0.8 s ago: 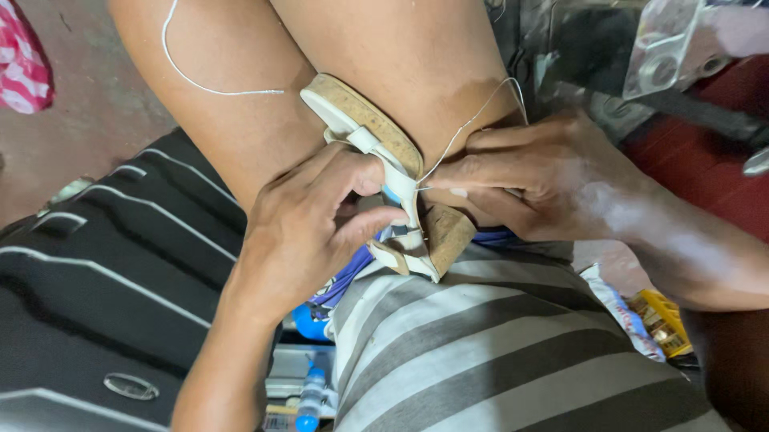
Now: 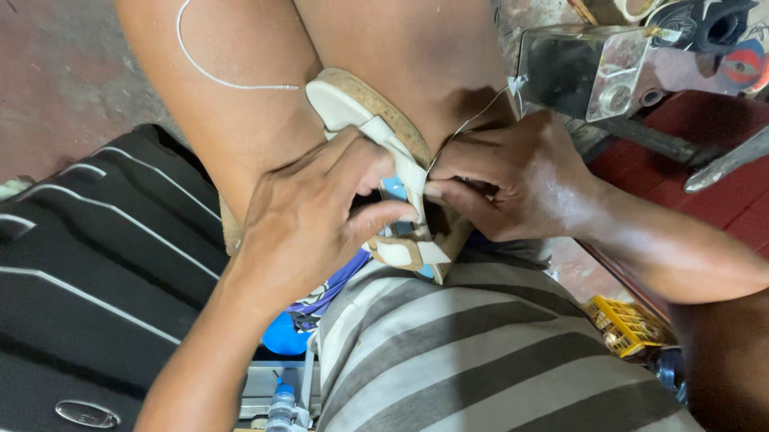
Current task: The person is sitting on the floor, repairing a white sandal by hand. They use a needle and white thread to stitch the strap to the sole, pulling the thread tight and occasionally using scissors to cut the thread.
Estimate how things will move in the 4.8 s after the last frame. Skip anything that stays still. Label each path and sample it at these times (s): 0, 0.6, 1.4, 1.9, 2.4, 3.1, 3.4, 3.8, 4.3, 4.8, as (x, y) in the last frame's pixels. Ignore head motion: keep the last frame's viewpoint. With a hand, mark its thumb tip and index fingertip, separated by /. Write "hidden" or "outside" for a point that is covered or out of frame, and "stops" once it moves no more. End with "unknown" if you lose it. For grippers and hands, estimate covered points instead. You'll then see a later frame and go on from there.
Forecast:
white sandal with cork sole: (394, 178) (390, 179) (396, 179) (393, 174) (394, 170) (397, 170) (394, 147) (378, 172) (300, 180) (377, 175)
white stitching thread: (454, 136) (468, 139) (472, 140) (466, 135) (466, 138) (450, 151) (462, 146) (430, 196) (393, 233) (464, 149)
stitching awl needle: hidden hidden hidden hidden (433, 189) (499, 181) (495, 185) hidden hidden hidden
left hand: (408, 212)/(375, 174) (284, 212)/(283, 191) (378, 205)/(384, 177) (389, 201)/(388, 181) (388, 203)/(381, 195) (389, 221)/(376, 205) (478, 211)/(470, 168) (388, 219)/(375, 201) (348, 233)/(345, 178) (433, 244)/(377, 143)
right hand: (435, 186)/(446, 179) (460, 192)/(450, 185) (454, 204)/(446, 188) (455, 195)/(441, 180) (440, 206)/(454, 186) (474, 196)/(537, 182) (469, 205)/(533, 186) (449, 198)/(446, 182) (492, 246)/(479, 238) (530, 121)/(538, 107)

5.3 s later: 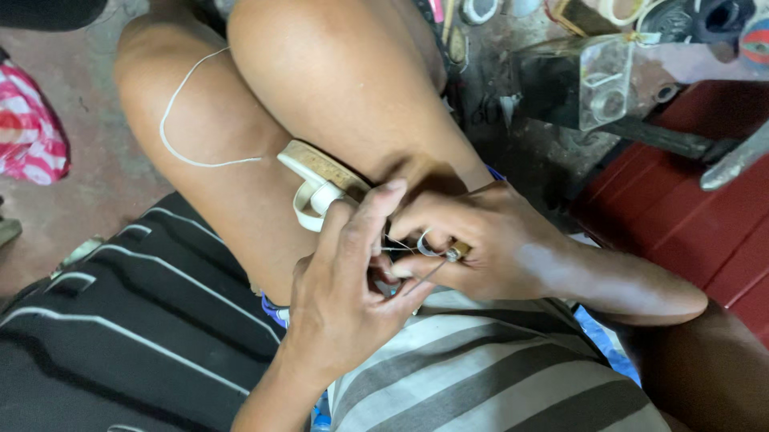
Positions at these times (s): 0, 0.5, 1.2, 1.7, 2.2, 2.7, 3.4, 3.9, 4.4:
white sandal with cork sole: (336, 192) (326, 187) (361, 233) (351, 218) (353, 218) (358, 219) (357, 223) (357, 223) (394, 218)
white stitching thread: (402, 248) (410, 240) (414, 229) (402, 205) (402, 205) (402, 202) (378, 186) (411, 226) hidden
stitching awl needle: (449, 257) (464, 244) (490, 220) (441, 231) (432, 226) (432, 225) (457, 232) hidden hidden
left hand: (432, 277)/(389, 179) (440, 273)/(373, 161) (300, 264)/(296, 251) (357, 241)/(347, 225) (360, 238)/(347, 229) (251, 274)/(243, 274) (326, 257)/(313, 261) (297, 262)/(319, 267) (393, 248)/(369, 241)
right hand: (412, 267)/(406, 238) (538, 121)/(531, 98) (509, 226)/(464, 185) (405, 284)/(404, 196) (395, 284)/(390, 192) (388, 276)/(390, 188) (446, 274)/(444, 167) (426, 229)/(435, 221) (433, 255)/(412, 237)

